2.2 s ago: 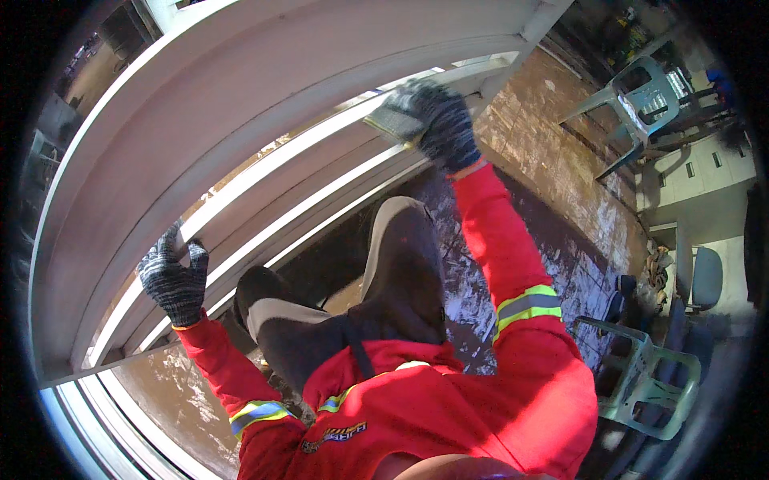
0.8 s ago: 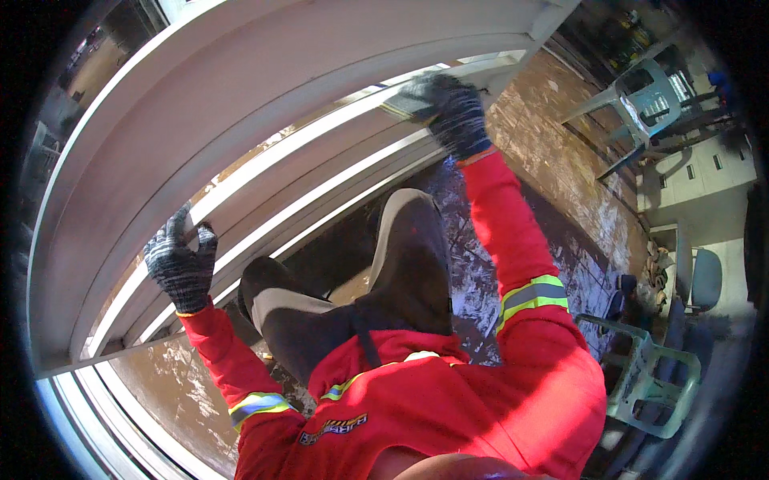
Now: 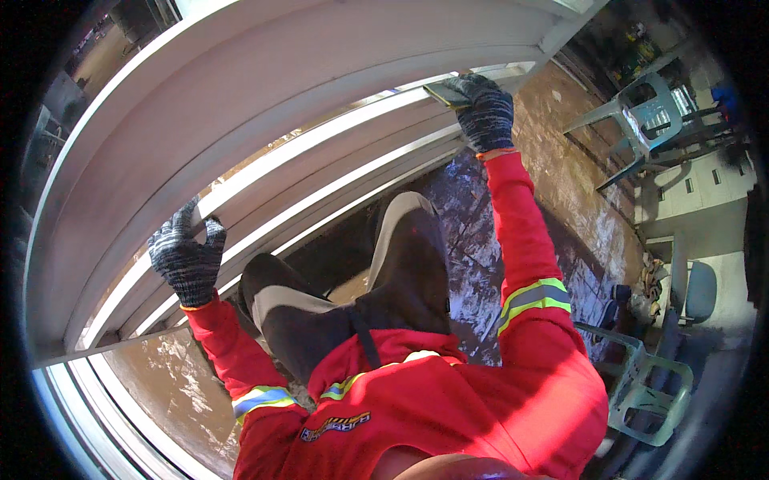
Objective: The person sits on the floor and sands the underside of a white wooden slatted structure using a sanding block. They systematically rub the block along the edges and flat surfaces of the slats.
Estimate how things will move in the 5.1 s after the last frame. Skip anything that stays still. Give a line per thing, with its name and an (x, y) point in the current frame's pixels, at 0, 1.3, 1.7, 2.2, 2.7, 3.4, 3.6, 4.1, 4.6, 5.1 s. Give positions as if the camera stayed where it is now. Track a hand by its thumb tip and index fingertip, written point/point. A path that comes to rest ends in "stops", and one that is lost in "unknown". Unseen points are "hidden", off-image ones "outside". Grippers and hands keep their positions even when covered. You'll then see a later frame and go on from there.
dark folded sandpaper block: (448, 92) (439, 105) (488, 82) (483, 92) (498, 77) (488, 72) (490, 80) (492, 75) (485, 75) (434, 207)
left hand: (207, 218)/(193, 196) (196, 227)/(188, 201) (194, 226)/(187, 198) (192, 232)/(184, 204) (193, 229)/(186, 201) (193, 230)/(185, 202) (192, 230)/(186, 202) (191, 232)/(183, 204) (193, 227)/(184, 200) (381, 252)/(377, 206)
right hand: (449, 97)/(446, 82) (459, 99)/(448, 84) (490, 85)/(484, 74) (492, 86)/(483, 73) (504, 84)/(498, 70) (499, 81)/(493, 68) (504, 87)/(497, 72) (502, 84)/(495, 66) (501, 83)/(488, 68) (437, 211)/(433, 197)

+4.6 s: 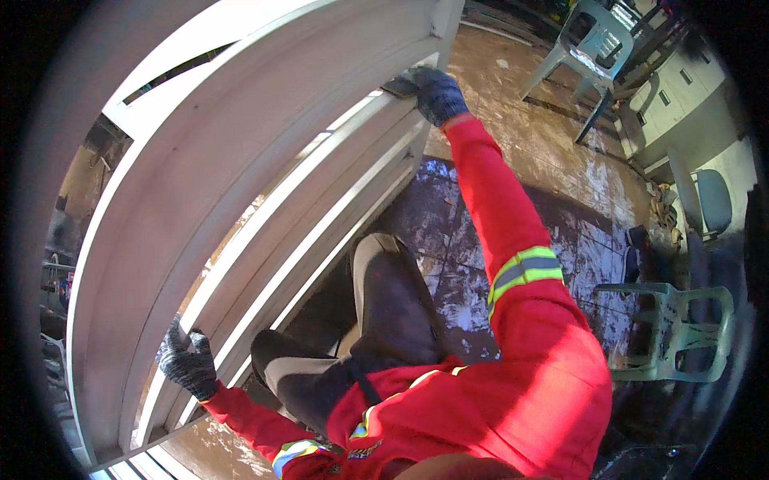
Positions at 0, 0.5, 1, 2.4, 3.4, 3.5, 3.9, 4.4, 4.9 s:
dark folded sandpaper block: (400, 86) (395, 242) (312, 320) (326, 334) (336, 313) (342, 315) (333, 318) (337, 327) (313, 365)
left hand: (189, 333)/(174, 315) (342, 315)/(320, 278) (293, 326)/(287, 319) (331, 333)/(322, 326) (341, 327)/(315, 314) (343, 327)/(323, 313) (333, 340)/(317, 326) (332, 332)/(321, 319) (313, 375)/(302, 369)
right hand: (419, 88)/(401, 78) (399, 245)/(392, 232) (396, 158)/(392, 122) (303, 192)/(286, 169) (337, 172)/(320, 132) (272, 246)/(249, 208) (213, 465)/(195, 458) (232, 325)/(198, 321) (332, 361)/(308, 343)

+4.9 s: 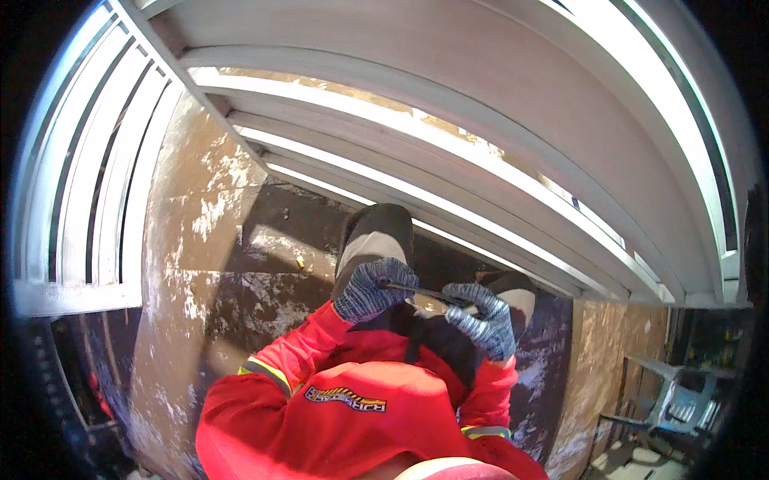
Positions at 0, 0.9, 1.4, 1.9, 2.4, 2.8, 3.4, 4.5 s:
dark folded sandpaper block: (427, 293) (423, 273) (370, 225) (333, 120) (314, 107) (315, 106) (323, 111) (329, 115)
left hand: (408, 293)/(412, 280) (390, 283)/(379, 242) (352, 226)/(361, 209) (307, 122)/(326, 108) (294, 108)/(307, 93) (299, 111)/(324, 90) (305, 112)/(328, 96) (307, 117)/(334, 100)
right hand: (449, 315)/(455, 284) (448, 288)/(445, 276) (411, 257)/(412, 223) (526, 197)/(540, 177) stops

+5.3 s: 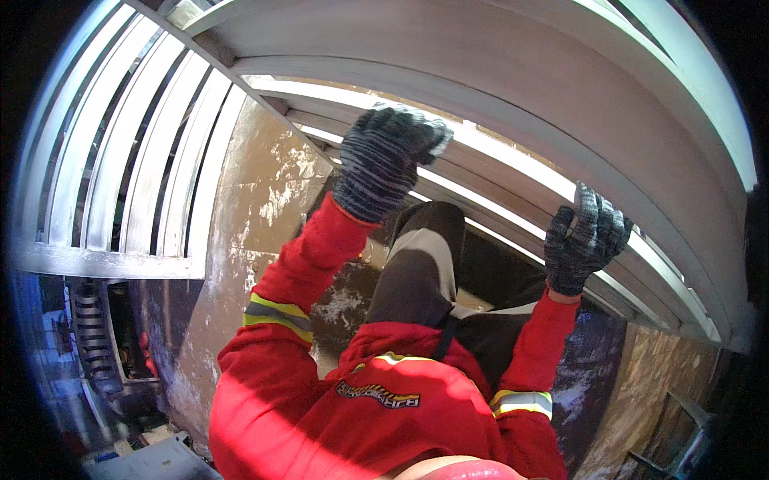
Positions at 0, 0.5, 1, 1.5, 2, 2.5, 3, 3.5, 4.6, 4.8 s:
dark folded sandpaper block: (433, 139) (426, 133) (406, 125) (266, 209) (302, 230) (333, 133) (404, 156) (415, 164) (381, 148) (348, 136)
left hand: (398, 139)/(422, 119) (426, 141)/(445, 121) (414, 137)/(422, 122) (270, 212)/(266, 199) (316, 243)/(316, 226) (340, 138)/(348, 127) (413, 164)/(421, 154) (411, 168)/(421, 159) (384, 154)/(388, 148) (357, 145)/(366, 136)
right hand: (569, 203)/(581, 185) (568, 203)/(581, 184) (563, 205)/(580, 183) (433, 156)/(466, 128) (259, 186)/(254, 170) (572, 243)/(585, 209) (635, 218)/(638, 223) (637, 221)/(640, 220) (638, 225)/(639, 227) (642, 224)/(644, 226)

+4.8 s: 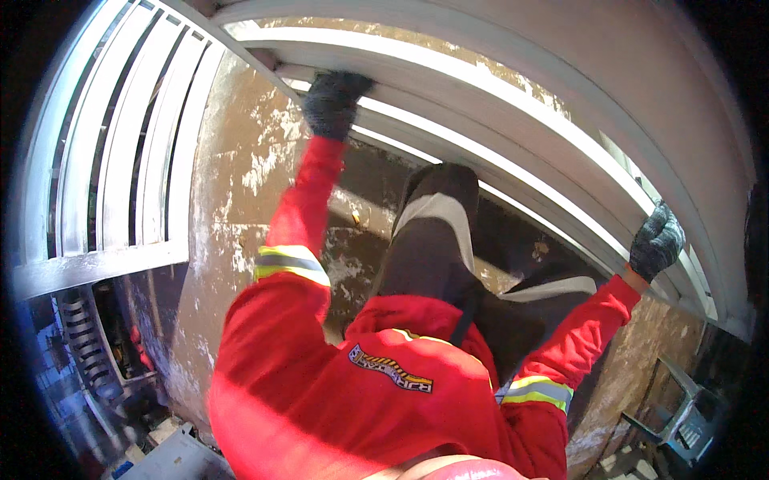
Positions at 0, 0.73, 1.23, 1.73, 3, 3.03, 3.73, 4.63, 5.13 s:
dark folded sandpaper block: (357, 86) (464, 149) (459, 136) (426, 140) (495, 146) (463, 130) (409, 106) (342, 88) (530, 231)
left hand: (367, 96)/(378, 86) (469, 138)/(472, 129) (456, 134)/(463, 128) (425, 134)/(427, 130) (495, 154)/(507, 141) (466, 136)/(476, 123) (415, 110)/(428, 94) (345, 90)/(349, 81) (527, 231)/(549, 220)
right hand: (661, 204)/(661, 206) (664, 212)/(663, 206) (663, 214)/(665, 210) (659, 205)/(657, 214) (654, 198)/(655, 200) (654, 199)/(655, 200) (654, 193)/(654, 194) (662, 220)/(664, 212) (668, 213)/(671, 207)

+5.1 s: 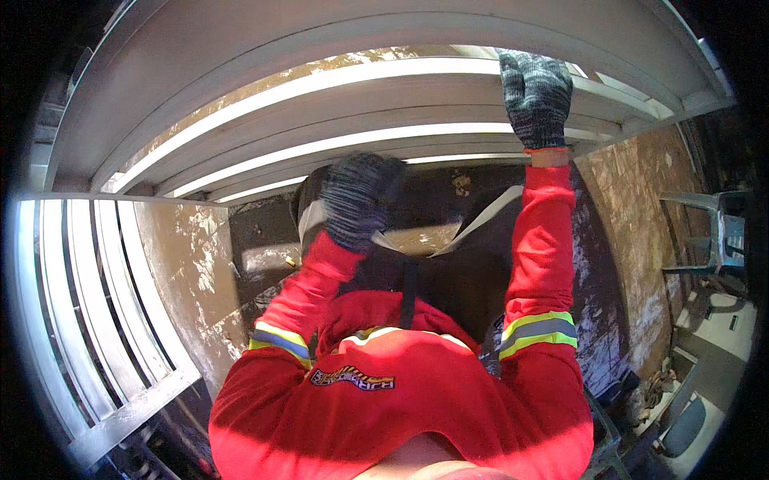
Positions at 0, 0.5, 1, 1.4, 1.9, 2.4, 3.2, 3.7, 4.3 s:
dark folded sandpaper block: (390, 180) (439, 121) (277, 148) (413, 123) (389, 143) (385, 168) (418, 179) (417, 183) (416, 187)
left hand: (390, 182)/(399, 159) (434, 121)/(435, 110) (276, 154)/(279, 138) (413, 129)/(417, 114) (386, 155)/(379, 121) (377, 176)/(382, 152) (418, 181)/(414, 160) (414, 183)/(418, 167) (409, 184)/(414, 177)
right hand: (504, 54)/(506, 48) (500, 56)/(504, 53) (500, 57)/(508, 57) (500, 58)/(506, 59) (492, 143)/(495, 122) (421, 247)/(398, 231) (454, 250)/(445, 223) (450, 259)/(444, 224) (447, 262)/(447, 221)

